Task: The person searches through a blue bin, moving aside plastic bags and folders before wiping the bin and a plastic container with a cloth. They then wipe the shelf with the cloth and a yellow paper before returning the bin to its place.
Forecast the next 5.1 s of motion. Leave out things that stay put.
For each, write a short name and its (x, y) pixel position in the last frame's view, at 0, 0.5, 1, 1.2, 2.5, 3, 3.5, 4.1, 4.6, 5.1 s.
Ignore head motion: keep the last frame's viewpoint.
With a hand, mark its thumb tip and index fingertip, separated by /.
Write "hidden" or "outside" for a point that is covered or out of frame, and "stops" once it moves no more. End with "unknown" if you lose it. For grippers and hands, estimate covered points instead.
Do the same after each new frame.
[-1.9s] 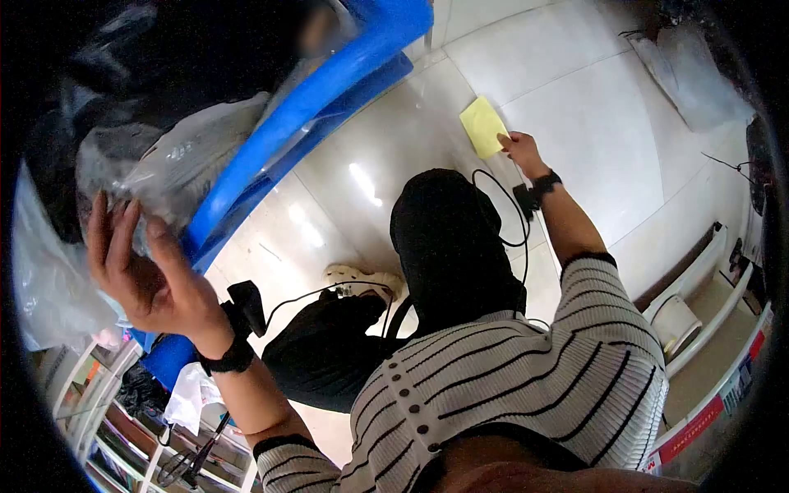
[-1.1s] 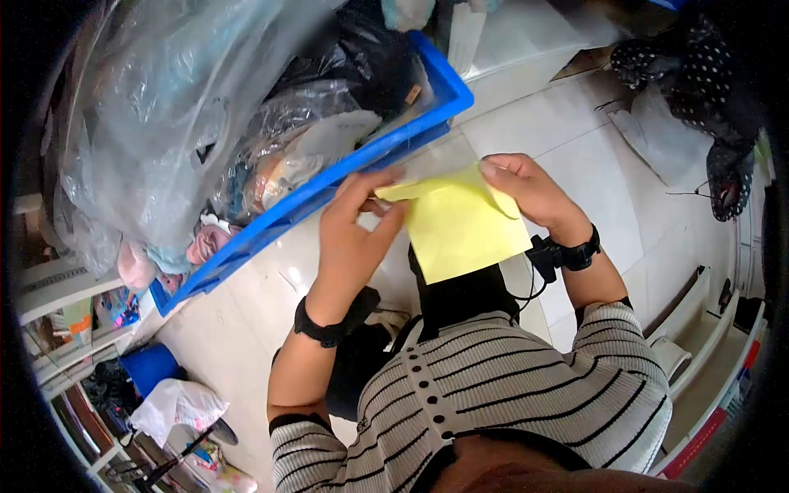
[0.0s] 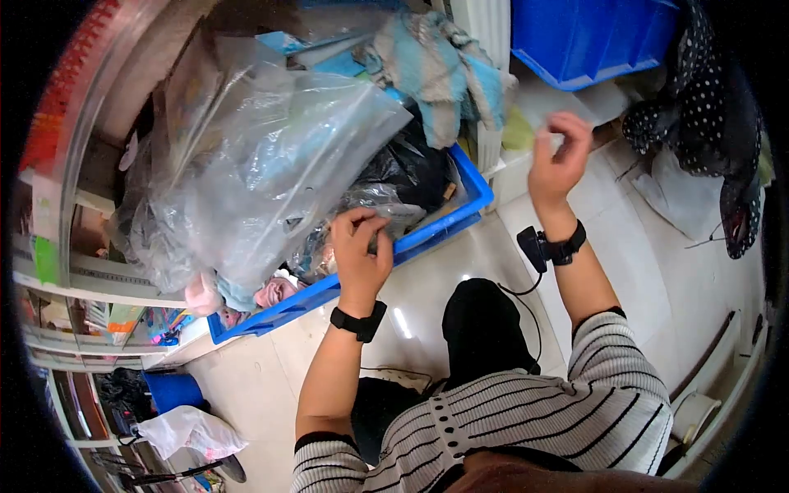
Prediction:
blue and grey striped cloth: (438, 71) (438, 71) (428, 39) (434, 37) (415, 49) (397, 53) (394, 56) (445, 83) (470, 35) (470, 39)
large clear plastic bag: (277, 173) (277, 173) (277, 173) (277, 173) (277, 173) (277, 173) (277, 173) (248, 165) (253, 202) (223, 172)
pack of clear pouches with blue cartoon print: (314, 49) (314, 49) (347, 15) (346, 20) (237, 28) (180, 91) (185, 92) (179, 101) stops
pack of white pouches with blue edges: hidden hidden hidden hidden (322, 30) (322, 30) (322, 30) (322, 30) (322, 30) (336, 21)
left hand: (378, 231)/(382, 221) (329, 78)/(308, 44) (319, 10)/(305, 15) (317, 11)/(307, 15) (178, 55)/(180, 42) (145, 121)/(152, 111) (157, 116)/(144, 126) (364, 126)/(394, 78) (299, 118)/(285, 97) (329, 53)/(347, 33)
right hand: (534, 129)/(552, 112) (420, 91)/(395, 54) (424, 88)/(404, 51) (425, 86)/(407, 51) (429, 85)/(412, 52) (429, 85)/(409, 51) (427, 84)/(408, 49) (494, 96)/(474, 69) (506, 23)/(469, 4) (504, 46)/(477, 29)

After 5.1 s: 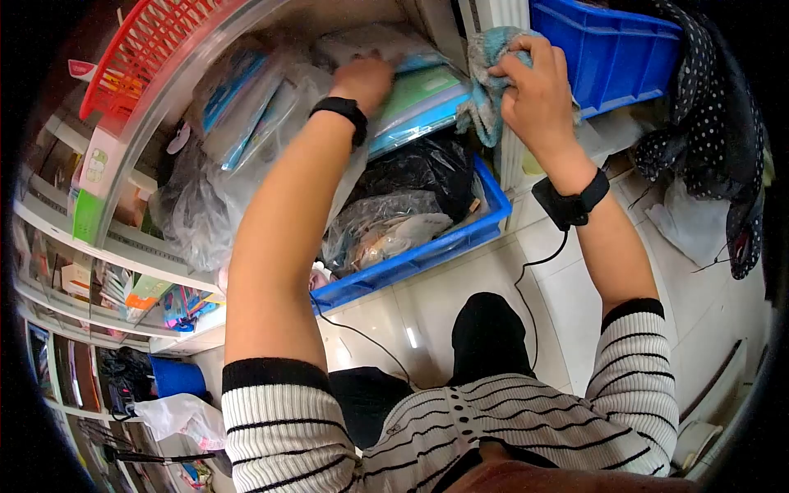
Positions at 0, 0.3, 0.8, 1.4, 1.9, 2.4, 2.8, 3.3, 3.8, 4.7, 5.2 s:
blue and grey striped cloth: (496, 81) (494, 78) (493, 77) (493, 78) (491, 79) (432, 95) (377, 119) (389, 133) (437, 113) (379, 136) (438, 103)
large clear plastic bag: (277, 166) (277, 166) (277, 166) (277, 166) (267, 179) (251, 208) stops
pack of white pouches with blue edges: (388, 49) (371, 48) (375, 46) (382, 43) (359, 53) stops
left hand: (380, 77)/(396, 60) (367, 71)/(380, 39) (367, 76)/(387, 31) (373, 61)/(408, 45) (346, 150)/(360, 118) (309, 159)/(318, 137) (306, 164)/(311, 154) (305, 165)/(309, 157) (305, 169)/(310, 160) (308, 168)/(327, 148) (309, 167)/(331, 147)
right hand: (522, 84)/(502, 69) (514, 80)/(500, 71) (512, 78)/(502, 71) (511, 76)/(499, 70) (513, 77)/(498, 69) (401, 86)/(379, 65) (325, 135)/(335, 119) (342, 128)/(343, 106) (411, 88)/(415, 68) (383, 125)/(357, 101) (431, 60)/(431, 54)

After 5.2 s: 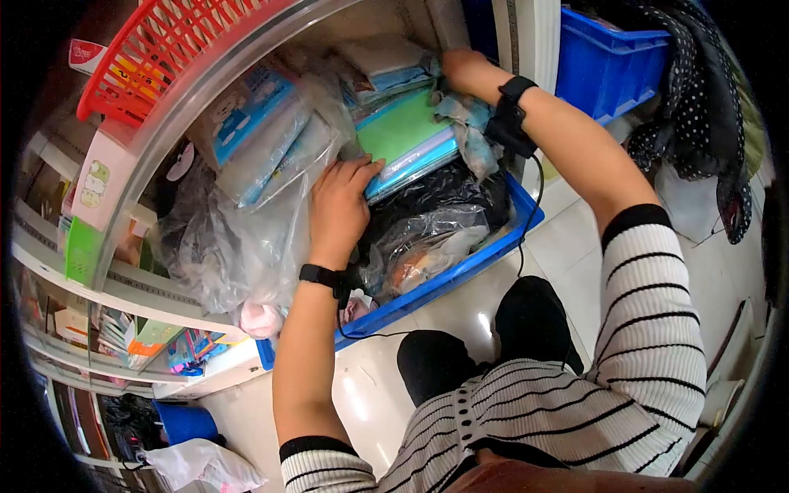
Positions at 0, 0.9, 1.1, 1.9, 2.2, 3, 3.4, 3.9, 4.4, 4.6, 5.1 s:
blue and grey striped cloth: (466, 117) (457, 121) (447, 111) (448, 113) (426, 108) (472, 121) (411, 36) (410, 39) (409, 41) (425, 57) (451, 99)
pack of white pouches with blue edges: (388, 64) (378, 71) (370, 78) (376, 76) (360, 94) (386, 65) (382, 69) (374, 65) (378, 68) (383, 68) (386, 64)
left hand: (354, 185)/(379, 163) (352, 188)/(378, 164) (353, 187)/(378, 164) (354, 185)/(377, 164) (355, 187)/(380, 164) (388, 97)/(394, 73) (376, 96)/(390, 78) (375, 106)/(390, 73) stops
right hand: (458, 75)/(456, 70) (409, 101)/(420, 53) (413, 100)/(387, 66) (416, 86)/(387, 64) (399, 90)/(369, 76) (486, 120)/(480, 87) (402, 14)/(393, 12) (389, 41)/(381, 35) (421, 54)/(418, 51) (439, 68)/(438, 66) (481, 116)/(472, 113)

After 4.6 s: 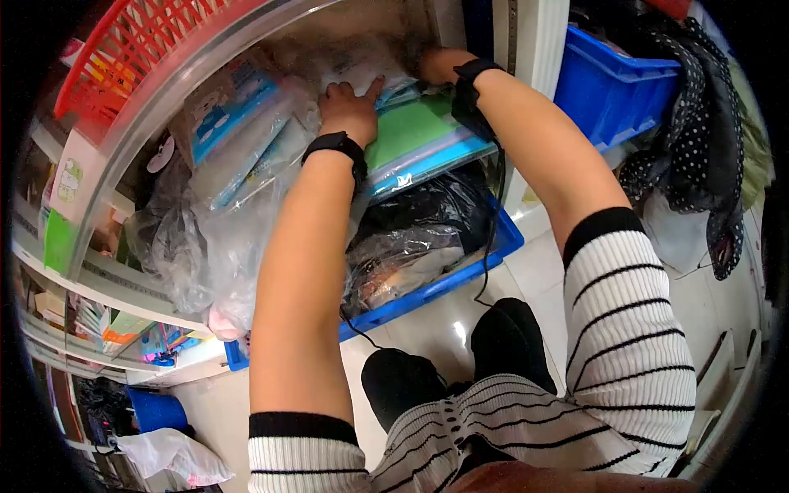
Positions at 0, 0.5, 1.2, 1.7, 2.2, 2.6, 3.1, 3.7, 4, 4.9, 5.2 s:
blue and grey striped cloth: (419, 64) (437, 113) (444, 113) (506, 119) (457, 94) (489, 152) (488, 225) (456, 196) (452, 203) (510, 234) (521, 220)
stack of green and blue folders: (423, 142) (423, 142) (423, 142) (423, 142) (423, 142) (423, 142) (447, 134) (443, 131) (451, 129) (439, 132) (432, 102)
left hand: (363, 108)/(380, 81) (362, 113)/(379, 81) (361, 122)/(379, 81) (360, 123)/(379, 81) (360, 122)/(380, 81) (361, 121)/(379, 79) (430, 155)/(430, 126) (414, 164)/(412, 138) (404, 141)/(403, 132) (406, 179)/(404, 146) (388, 129)/(382, 108)
right hand: (432, 77)/(432, 74) (467, 134)/(458, 129) (422, 106)/(427, 77) (497, 93)/(477, 74) (459, 98)/(451, 93) (519, 178)/(497, 162) (469, 187)/(468, 168) (467, 162)/(463, 173) (465, 174)/(452, 174) (522, 186)/(509, 191) (544, 179)/(524, 183)

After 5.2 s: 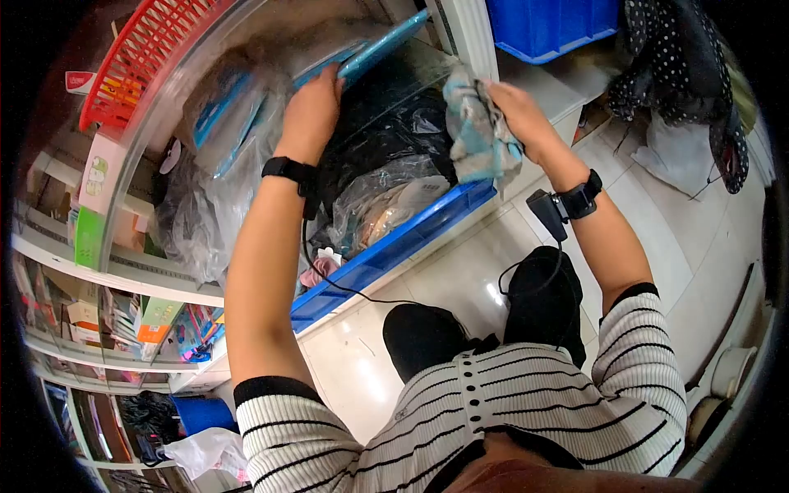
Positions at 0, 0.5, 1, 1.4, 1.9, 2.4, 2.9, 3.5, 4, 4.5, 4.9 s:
blue and grey striped cloth: (478, 128) (385, 93) (410, 48) (420, 58) (378, 92) (392, 53) (399, 53) (405, 63) (503, 85) outside outside
stack of green and blue folders: (376, 52) (358, 37) (352, 41) (354, 44) (356, 39) (352, 37) (349, 32) (359, 40) (381, 81) stops
left hand: (342, 80)/(336, 67) (323, 73)/(321, 64) (318, 76)/(317, 69) (319, 75)/(319, 65) (317, 79)/(315, 55) (316, 83)/(317, 57) (313, 79)/(314, 56) (320, 73)/(324, 57) (364, 114)/(373, 92) (365, 129)/(359, 96) (202, 128)/(198, 132)
right hand: (484, 84)/(474, 97) (353, 118)/(350, 109) (405, 66)/(411, 66) (419, 64)/(417, 64) (377, 121)/(371, 106) (390, 68)/(393, 69) (400, 51)/(393, 49) (425, 92)/(423, 81) (542, 75)/(511, 48) outside outside

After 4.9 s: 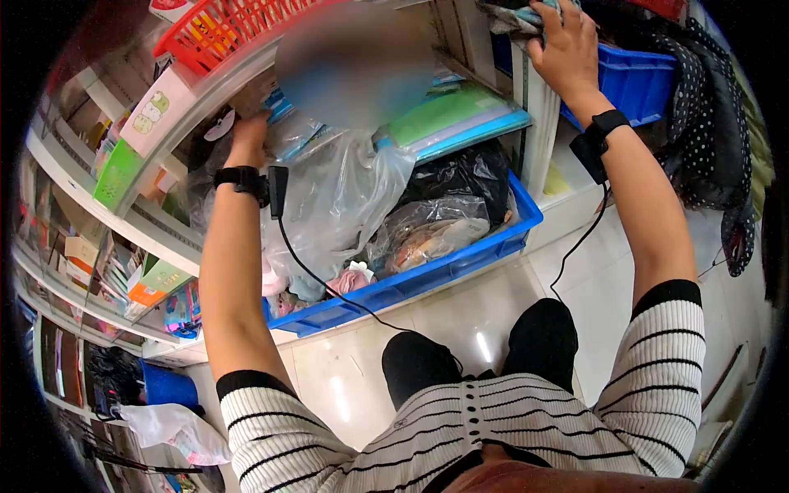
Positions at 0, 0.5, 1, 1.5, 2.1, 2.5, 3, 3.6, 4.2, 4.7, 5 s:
pack of clear pouches with blue cartoon print: (293, 105) (308, 96) (328, 85) (356, 60) (430, 60) (429, 64) (446, 70) (438, 59) (447, 61) (438, 56) (436, 56)
left hand: (267, 107)/(258, 110) (269, 106)/(266, 103) (274, 80)/(283, 81) (285, 45)/(307, 46) (372, 67)/(378, 40) (380, 59)/(382, 43) (421, 63)/(419, 60) (436, 88)/(426, 64) (429, 92)/(426, 64) (422, 69)/(425, 61) (420, 76)/(426, 63)

